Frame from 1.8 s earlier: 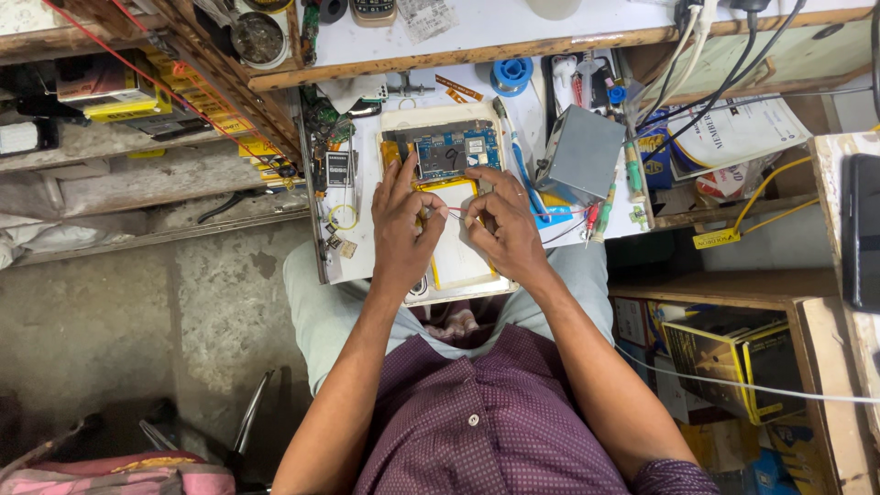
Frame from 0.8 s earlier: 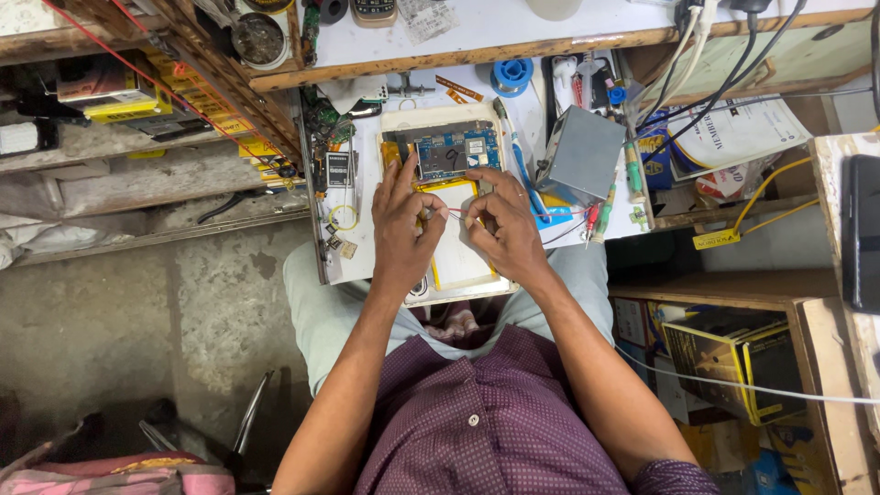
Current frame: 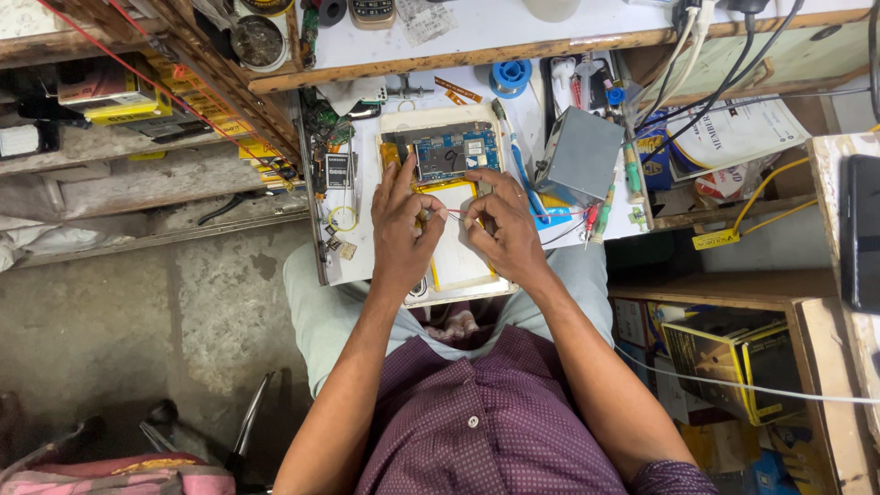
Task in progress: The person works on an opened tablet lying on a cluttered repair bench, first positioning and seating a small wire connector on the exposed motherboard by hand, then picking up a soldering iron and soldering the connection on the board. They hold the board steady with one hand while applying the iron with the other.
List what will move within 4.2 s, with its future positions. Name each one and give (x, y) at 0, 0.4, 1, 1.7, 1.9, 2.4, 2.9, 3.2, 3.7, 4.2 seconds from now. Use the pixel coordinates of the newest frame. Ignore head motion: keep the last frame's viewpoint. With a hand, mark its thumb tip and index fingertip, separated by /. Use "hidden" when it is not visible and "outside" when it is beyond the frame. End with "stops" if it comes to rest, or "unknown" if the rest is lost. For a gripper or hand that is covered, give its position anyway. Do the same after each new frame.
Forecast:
thin red and black power leads: (459, 216) (457, 211) (456, 211) (455, 212) (456, 212) (455, 212) (455, 214) (453, 215) (450, 217) (461, 236)

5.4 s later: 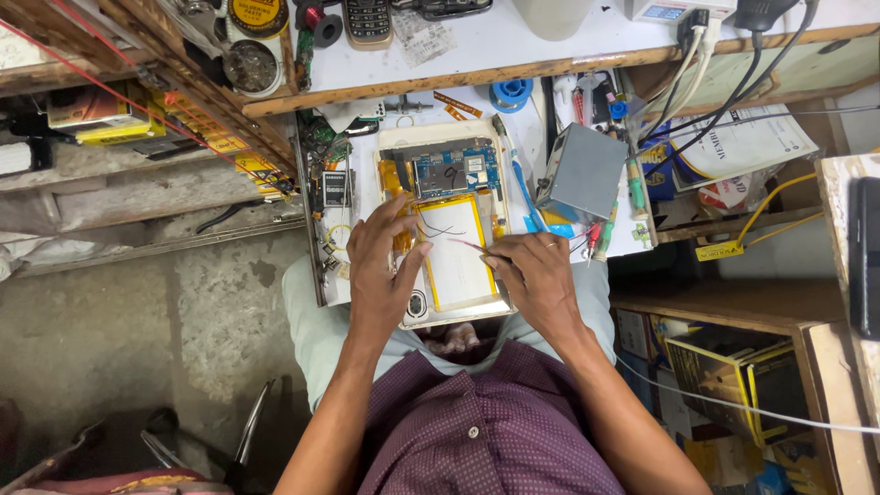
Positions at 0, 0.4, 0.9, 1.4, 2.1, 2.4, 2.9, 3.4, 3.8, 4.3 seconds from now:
grey power supply box: (584, 172) (584, 172) (587, 166) (652, 169) (657, 174) (655, 176) (636, 188) (633, 174) (620, 174) (602, 177)
thin red and black power leads: (476, 247) (518, 245) (524, 257) (640, 291) stops
left hand: (431, 250)/(419, 224) (491, 269)/(487, 232) (488, 269)/(485, 248) (542, 226)/(539, 197) (633, 163)/(612, 141) (635, 169)/(614, 136) (608, 200)/(602, 140) (613, 184)/(589, 114) (535, 172)/(515, 116) (365, 231)/(356, 208)
right hand: (493, 263)/(494, 251) (526, 256)/(539, 234) (552, 193)/(607, 155) (674, 201)/(698, 142) (686, 202)/(671, 158) (683, 208)/(666, 160) (655, 240)/(648, 186) (651, 217)/(649, 157) (631, 221)/(645, 150) (602, 230)/(639, 152)

